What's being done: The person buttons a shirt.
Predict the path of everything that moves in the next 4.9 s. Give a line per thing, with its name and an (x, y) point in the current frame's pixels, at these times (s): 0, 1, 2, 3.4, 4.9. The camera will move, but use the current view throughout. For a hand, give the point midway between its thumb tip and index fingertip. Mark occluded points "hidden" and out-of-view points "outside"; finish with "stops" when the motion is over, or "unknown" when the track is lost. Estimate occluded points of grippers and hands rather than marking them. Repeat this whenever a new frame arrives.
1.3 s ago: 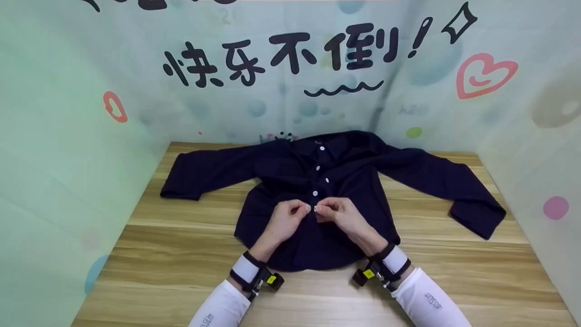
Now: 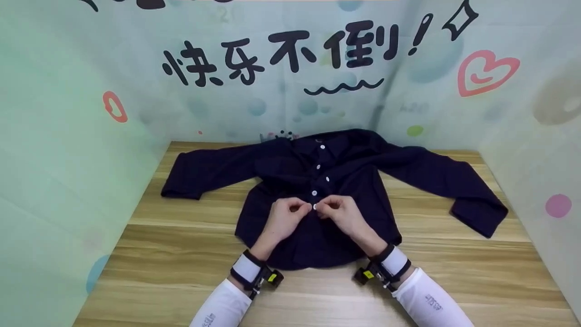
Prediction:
navy button-up shirt: (318, 192) (318, 191) (327, 206) (325, 207) (321, 203)
left hand: (309, 200) (250, 199) (248, 222) (329, 222) (333, 217)
right hand: (314, 201) (371, 197) (403, 213) (326, 150) (320, 165)

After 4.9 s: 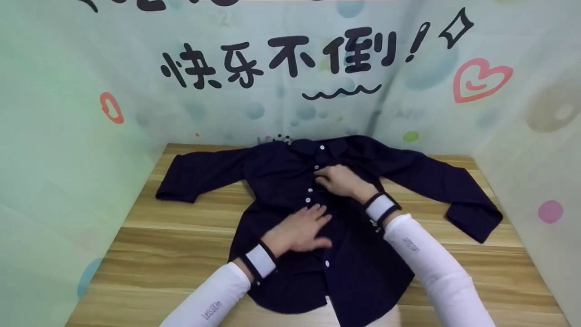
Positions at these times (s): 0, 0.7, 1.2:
left hand: (330, 221) (332, 252) (295, 195)
right hand: (317, 169) (307, 156) (326, 184)

